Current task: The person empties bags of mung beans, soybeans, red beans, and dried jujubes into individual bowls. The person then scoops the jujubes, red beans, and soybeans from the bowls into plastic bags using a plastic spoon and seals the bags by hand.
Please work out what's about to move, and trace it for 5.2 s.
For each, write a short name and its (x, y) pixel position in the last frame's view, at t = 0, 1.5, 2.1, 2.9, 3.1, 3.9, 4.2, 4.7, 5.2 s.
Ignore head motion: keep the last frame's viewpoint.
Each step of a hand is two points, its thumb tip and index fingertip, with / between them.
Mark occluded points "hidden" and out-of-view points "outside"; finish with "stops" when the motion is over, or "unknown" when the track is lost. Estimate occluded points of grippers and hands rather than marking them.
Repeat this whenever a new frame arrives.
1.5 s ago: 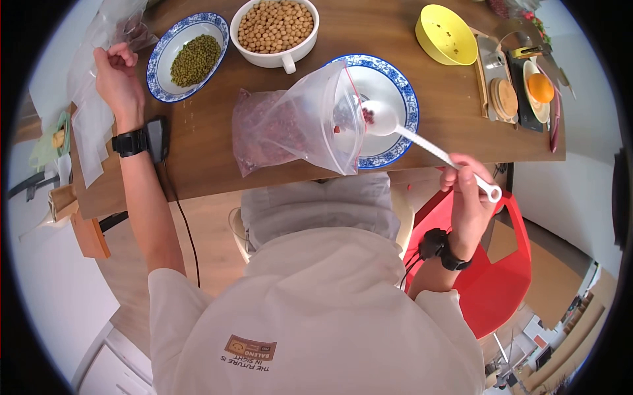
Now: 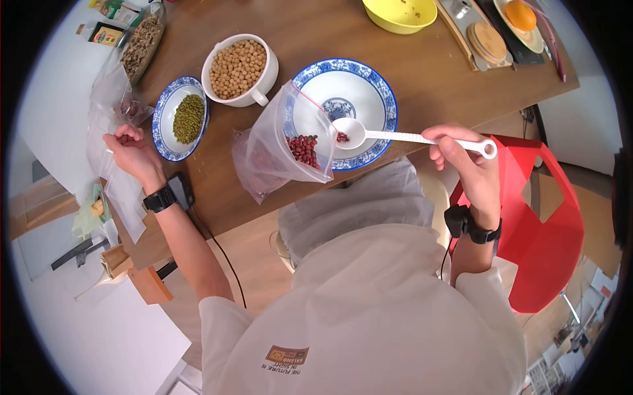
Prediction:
white plastic spoon: (408, 137) (394, 145) (413, 127) (392, 129) (398, 156) (397, 135) (390, 154) (404, 132) (363, 175)
right hand: (438, 143)/(423, 136) (423, 155)/(409, 146) (477, 155)/(455, 141) (418, 154)/(406, 139) (422, 175)/(410, 163) (423, 160)/(415, 146) (415, 171)/(405, 158) (435, 145)/(422, 134) (409, 204)/(396, 188)

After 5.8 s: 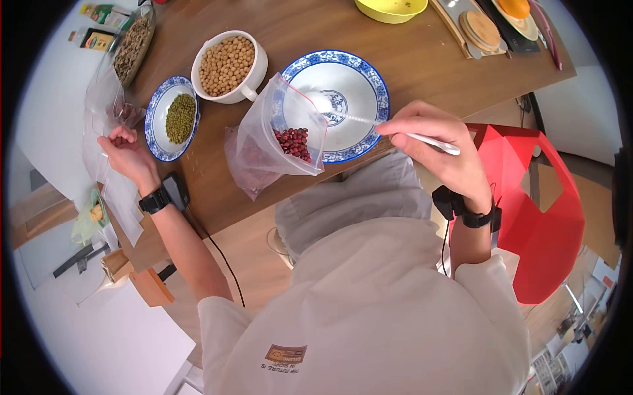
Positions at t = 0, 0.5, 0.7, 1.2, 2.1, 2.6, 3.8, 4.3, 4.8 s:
white plastic spoon: (372, 122) (394, 134) (393, 131) (423, 101) (396, 131) (386, 153) (353, 140) (356, 108) (379, 97)
right hand: (399, 138)/(385, 126) (418, 139)/(401, 132) (418, 133)/(399, 127) (459, 115)/(440, 105) (419, 151)/(406, 135) (405, 170)/(393, 159) (418, 182)/(411, 159) (401, 101)/(389, 84) (458, 69)/(447, 44)

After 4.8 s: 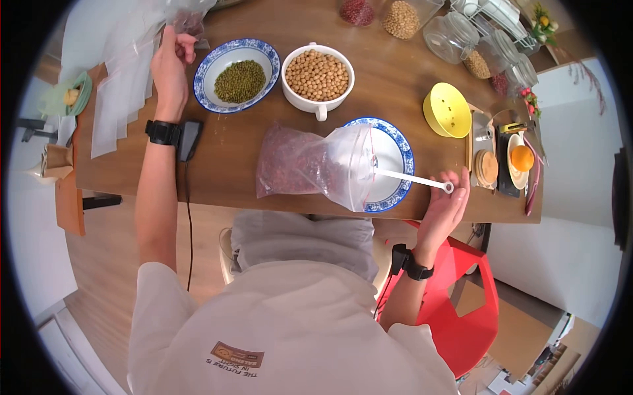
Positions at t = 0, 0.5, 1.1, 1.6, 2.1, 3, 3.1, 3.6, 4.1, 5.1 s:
zip bag of red beans: (315, 164) (315, 164) (315, 164) (324, 148) (229, 130) (269, 173) (265, 171) (272, 179) (278, 188) (265, 192)
left hand: (168, 31)/(193, 40) (167, 27)/(190, 41) (374, 228)/(393, 211) (347, 218)/(342, 217) (175, 154)/(173, 147) (225, 234)/(220, 216) (214, 226)/(206, 210) (210, 195)/(199, 183) (231, 200)/(223, 184) (228, 192)/(226, 177)
right hand: (464, 190)/(464, 170) (466, 207)/(472, 191) (469, 209)/(471, 194) (446, 197)/(453, 177) (478, 209)/(501, 188) (317, 174)/(300, 146) (317, 175)/(305, 154) (328, 191)/(328, 178) (336, 189)/(343, 174) (319, 191)/(321, 176)

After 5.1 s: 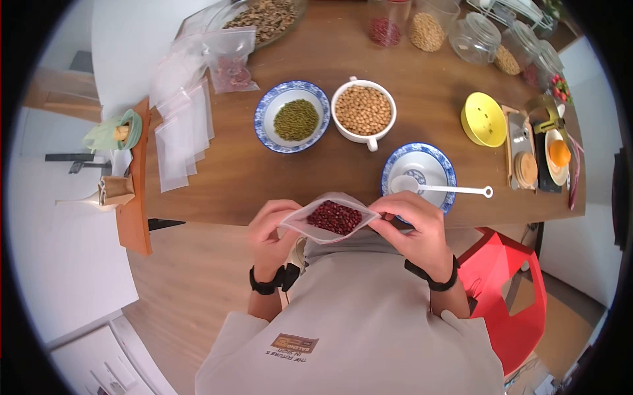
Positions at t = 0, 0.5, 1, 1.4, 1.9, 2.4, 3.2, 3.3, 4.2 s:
zip bag of red beans: (331, 217) (345, 204) (347, 213) (349, 212) (351, 204) (346, 202) (345, 218) (346, 219) (354, 218)
left hand: (302, 221)/(300, 211) (308, 209)/(312, 201) (309, 220)/(313, 207) (314, 220)/(318, 207) (318, 212)/(314, 197) (328, 211)/(327, 203) (322, 204)/(328, 202) (319, 205)/(327, 204) (333, 216)/(334, 209)
right hand: (375, 219)/(375, 208) (388, 206)/(392, 197) (384, 216)/(383, 208) (380, 219)/(383, 204) (383, 211)/(383, 199) (377, 210)/(380, 199) (380, 202)/(379, 200) (379, 204)/(378, 203) (368, 218)/(367, 212)

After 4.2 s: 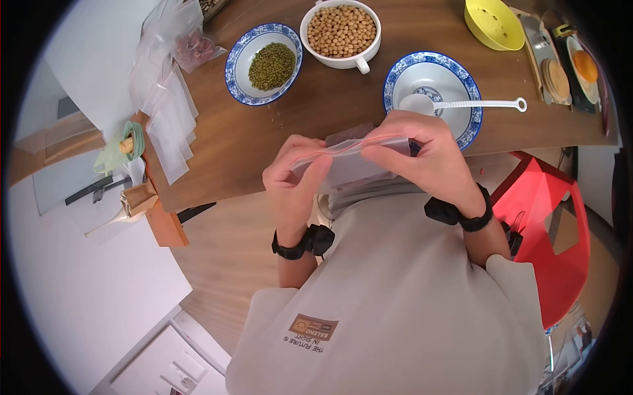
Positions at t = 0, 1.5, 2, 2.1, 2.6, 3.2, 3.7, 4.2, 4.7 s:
zip bag of red beans: (352, 158) (354, 160) (341, 158) (326, 156) (206, 149) (191, 64) (192, 55) (188, 60) (187, 52)
left hand: (329, 162)/(328, 152) (323, 167)/(330, 162) (291, 173)/(313, 157) (263, 174)/(288, 158) (154, 155)/(168, 150) (142, 66)/(155, 60) (166, 71)/(153, 76) (201, 72)/(150, 80) (198, 60)/(160, 53)
right hand: (371, 155)/(369, 147) (382, 159)/(381, 152) (388, 156)/(383, 138) (418, 144)/(410, 120) (571, 128)/(565, 116) (554, 112)/(543, 101) (555, 110)/(542, 101) stops

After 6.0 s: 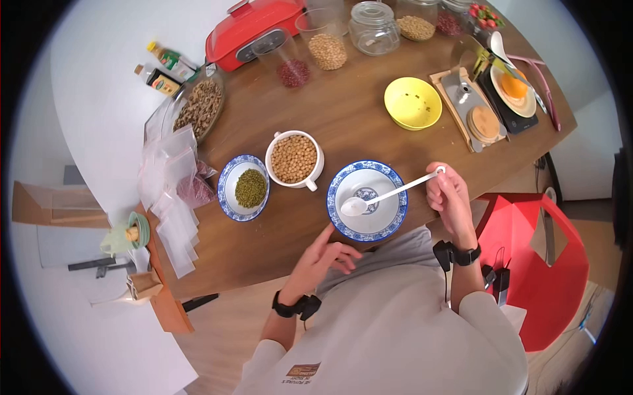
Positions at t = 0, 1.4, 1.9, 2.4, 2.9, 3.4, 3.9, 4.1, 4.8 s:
white plastic spoon: (394, 193) (416, 163) (419, 156) (417, 154) (418, 153) (384, 201) (401, 213) (384, 218) (361, 229)
blue-and-white patterned bowl: (367, 200) (353, 132) stops
empty clear zip bag: (176, 248) (176, 248) (176, 248) (174, 245) (164, 255) (250, 241) (320, 226) (324, 228) (331, 231)
left hand: (336, 243)/(342, 222) (340, 167)/(345, 153) (231, 239)/(236, 230) (188, 254)/(163, 265) (183, 270)/(151, 277) (252, 278)/(213, 260) (326, 267)/(299, 218) (335, 265)/(308, 210) (337, 266)/(303, 212)
right hand: (441, 171)/(424, 164) (451, 177)/(439, 174) (450, 173)/(441, 165) (450, 171)/(440, 162) (453, 169)/(442, 162) (446, 207)/(426, 204) (443, 204)/(424, 210) (414, 205)/(399, 212) (385, 221)/(371, 228)

